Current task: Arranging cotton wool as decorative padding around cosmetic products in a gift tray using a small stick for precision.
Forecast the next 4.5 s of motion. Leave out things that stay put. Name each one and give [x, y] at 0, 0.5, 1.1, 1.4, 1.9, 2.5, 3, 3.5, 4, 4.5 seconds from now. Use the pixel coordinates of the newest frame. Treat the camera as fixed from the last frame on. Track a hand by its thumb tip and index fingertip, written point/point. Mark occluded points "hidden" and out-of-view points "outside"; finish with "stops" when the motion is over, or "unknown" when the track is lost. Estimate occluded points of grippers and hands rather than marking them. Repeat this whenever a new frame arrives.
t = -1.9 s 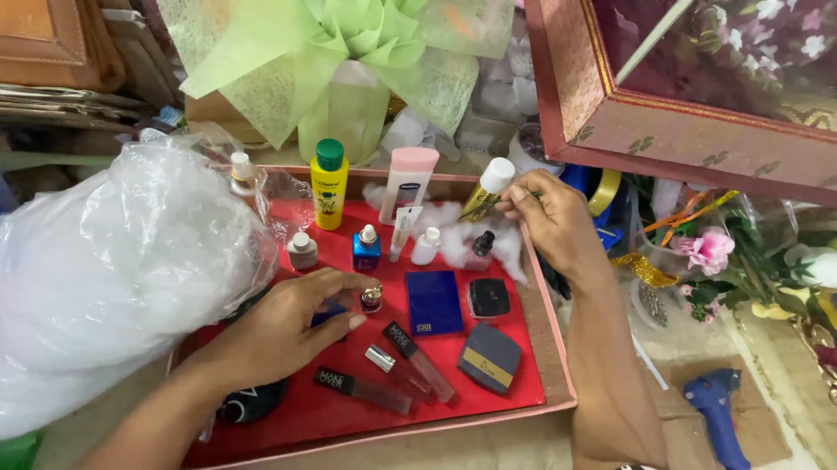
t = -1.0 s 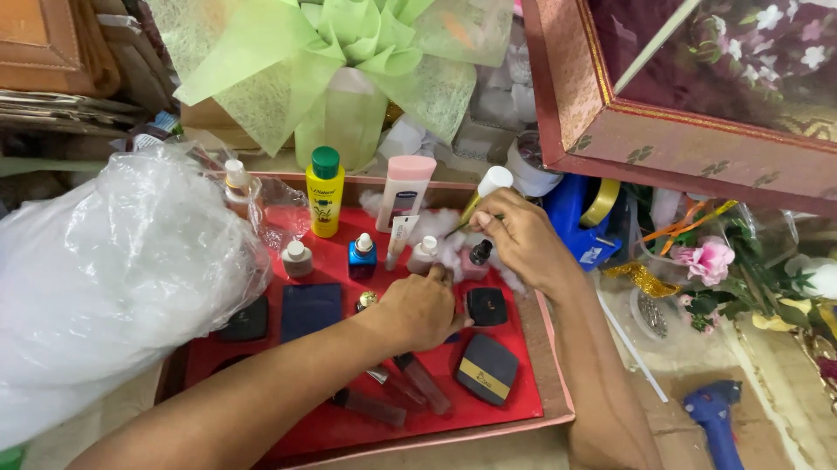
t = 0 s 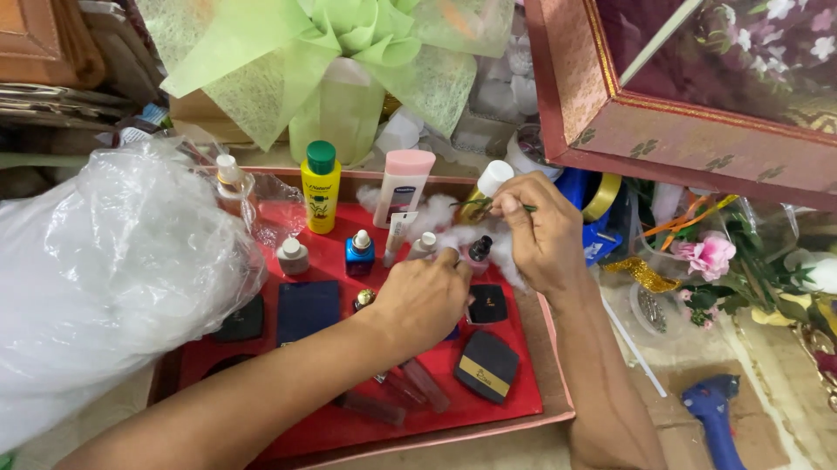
thin green stick: [494, 204] [484, 217] [478, 215] [481, 214] [495, 204] [563, 192] [534, 180] [532, 181] [514, 188] [528, 178]
white cotton wool padding: [452, 238] [459, 249] [453, 257] [452, 258] [459, 253] [463, 246] stops
left hand: [461, 295]/[453, 283] [432, 200]/[431, 200] [444, 225]/[444, 231] [437, 238]/[439, 235] [438, 222]/[436, 227] [436, 222]/[436, 223] [434, 233]/[432, 236] [444, 228]/[441, 229] [438, 229]/[437, 229] [437, 227]/[437, 226]
right hand: [506, 192]/[494, 208] [497, 202]/[495, 214] [480, 217]/[477, 223] [476, 211]/[472, 219] [500, 194]/[487, 204] [588, 173]/[569, 182] [549, 173]/[541, 168] [552, 173]/[544, 170] [529, 175]/[525, 172] [559, 163]/[545, 160]

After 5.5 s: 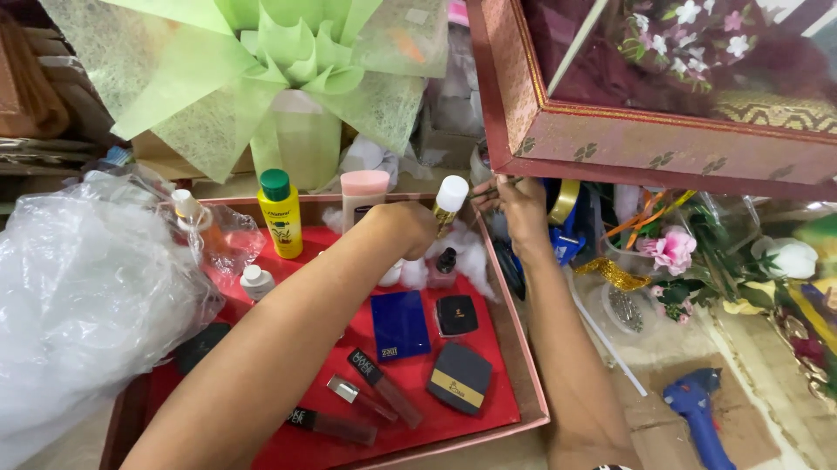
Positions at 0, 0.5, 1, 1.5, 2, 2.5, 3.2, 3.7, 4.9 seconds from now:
thin green stick: [487, 191] [478, 198] [477, 212] [504, 223] [477, 227] [466, 217] [472, 220] [479, 226] [482, 225]
white cotton wool padding: [433, 257] [431, 260] [431, 258] [404, 232] [428, 251] stops
left hand: [405, 244]/[409, 244] [409, 239]/[411, 238] [404, 246]/[407, 245] [471, 267]/[466, 270] [483, 300]/[479, 304] [482, 309]/[477, 316] [488, 301]/[479, 296] [489, 320]/[480, 320] [490, 315]/[483, 307]
right hand: [500, 177]/[491, 175] [473, 184]/[470, 183] [501, 177]/[491, 195] [512, 202]/[504, 204] [483, 223]/[478, 233] [469, 206]/[464, 214] [475, 210]/[473, 219] [479, 223]/[475, 235] [485, 206]/[481, 216]

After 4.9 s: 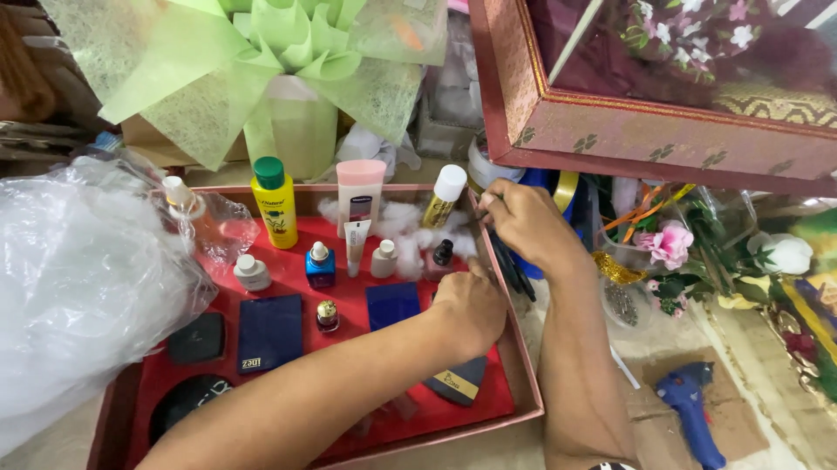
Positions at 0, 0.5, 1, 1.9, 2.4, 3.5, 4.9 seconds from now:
thin green stick: [483, 215] [523, 204] [458, 218] [461, 220] [469, 220] [493, 219] [485, 219]
white cotton wool padding: [426, 242] [461, 245] stops
left hand: [488, 306]/[481, 298] [413, 237]/[410, 245] [423, 235]/[419, 237] [429, 225]/[427, 228] [419, 222]/[419, 231] [417, 228]/[424, 227] [424, 250]/[436, 245]
right hand: [486, 196]/[481, 206] [530, 183]/[518, 200] [456, 202]/[453, 219] [455, 202]/[453, 215] [475, 196]/[467, 215] [493, 199]/[485, 213] [490, 198]/[484, 211]

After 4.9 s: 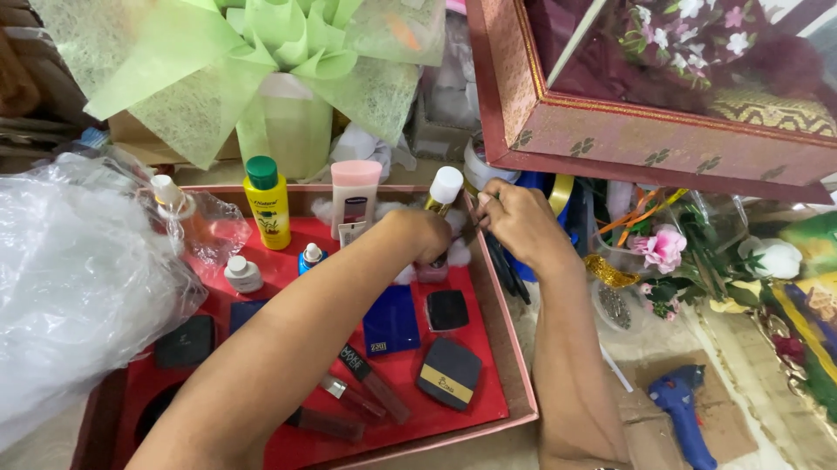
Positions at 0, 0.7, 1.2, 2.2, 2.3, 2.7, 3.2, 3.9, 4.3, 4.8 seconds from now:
thin green stick: [479, 218] [478, 222] [471, 219] [488, 220] [493, 223] [470, 212] [498, 220] [480, 234] [475, 221] [515, 215]
white cotton wool padding: [451, 245] [451, 243] [455, 246] [449, 239] [449, 239] [454, 242] [449, 241] [420, 239] [420, 238] [430, 246]
left hand: [417, 250]/[429, 245] [415, 246]/[417, 246] [426, 243]/[427, 249] [421, 235]/[423, 243] [436, 235]/[437, 241] [422, 248]/[427, 249] [418, 246]/[426, 244] [462, 280]/[459, 287] [463, 281]/[458, 285] [405, 207]/[396, 212]
right hand: [484, 197]/[478, 211] [484, 196]/[479, 209] [467, 205]/[461, 215] [494, 194]/[487, 206] [499, 197]/[493, 208] [475, 198]/[473, 207] [505, 191]/[499, 204] [478, 208]/[472, 225] [477, 194]/[472, 207] [523, 187]/[510, 207]

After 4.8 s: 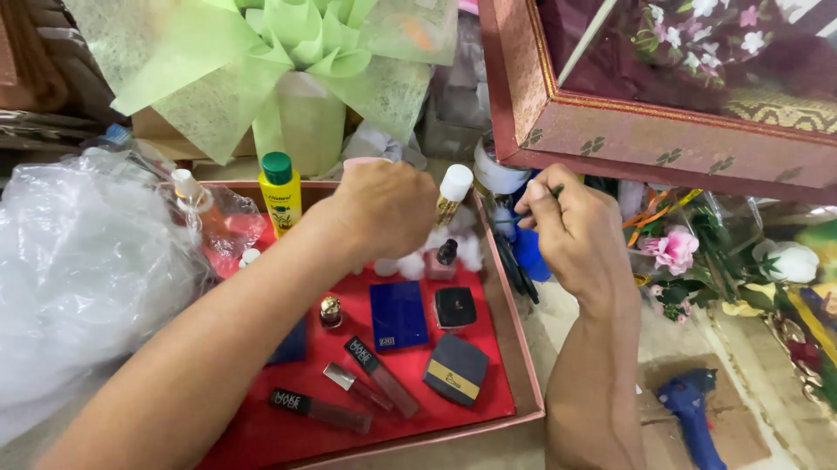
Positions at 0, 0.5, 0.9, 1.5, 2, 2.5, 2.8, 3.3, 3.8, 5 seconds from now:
thin green stick: [523, 215] [439, 233] [437, 235] [444, 229] [433, 231] [441, 222] [444, 215] [447, 220] [449, 220] [477, 208]
white cotton wool padding: [438, 245] [424, 258] [425, 243] [429, 240] [423, 235] [427, 236] [429, 252] stops
left hand: [414, 206]/[405, 210] [408, 240]/[406, 236] [404, 260]/[401, 246] [427, 259]/[405, 242] [404, 289]/[406, 279] [411, 282]/[413, 278] [417, 221]/[414, 216] [426, 206]/[424, 216] [431, 211]/[426, 208] [432, 189]/[432, 195]
right hand: [532, 188]/[518, 208] [439, 204]/[438, 226] [437, 215]/[436, 228] [454, 203]/[454, 221] [436, 207]/[436, 223] [448, 198]/[449, 221] [440, 207]/[442, 217] [444, 210]/[442, 217] [445, 209]/[443, 218] [498, 185]/[488, 208]

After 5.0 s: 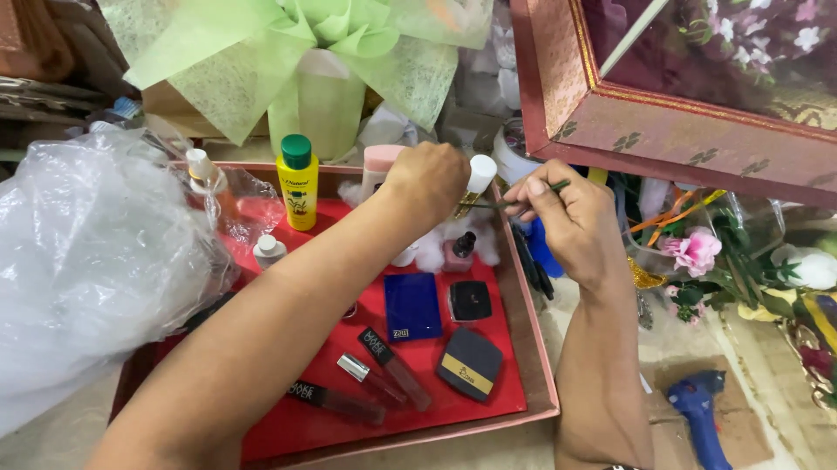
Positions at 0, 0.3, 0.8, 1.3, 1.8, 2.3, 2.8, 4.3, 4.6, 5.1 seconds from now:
thin green stick: [504, 202] [481, 202] [466, 208] [478, 195] [438, 199] [472, 183] [491, 184] [431, 182] [423, 207] [436, 198]
white cotton wool padding: [442, 243] [440, 238] [441, 239] [441, 240] [430, 236] [430, 234] stops
left hand: [449, 178]/[449, 185] [445, 179]/[445, 183] [445, 171]/[441, 179] [400, 176]/[411, 196] [339, 210]/[347, 227] [334, 202]/[343, 206] [354, 201]/[371, 179] [352, 209]/[352, 191] [352, 211]/[346, 199] [343, 204]/[345, 205]
right hand: [528, 180]/[515, 203] [484, 191]/[476, 208] [455, 203]/[449, 213] [481, 187]/[471, 200] [444, 195]/[445, 204] [474, 173]/[473, 187] [506, 167]/[494, 185] [444, 166]/[447, 183] [434, 195]/[436, 208] [453, 187]/[444, 200]

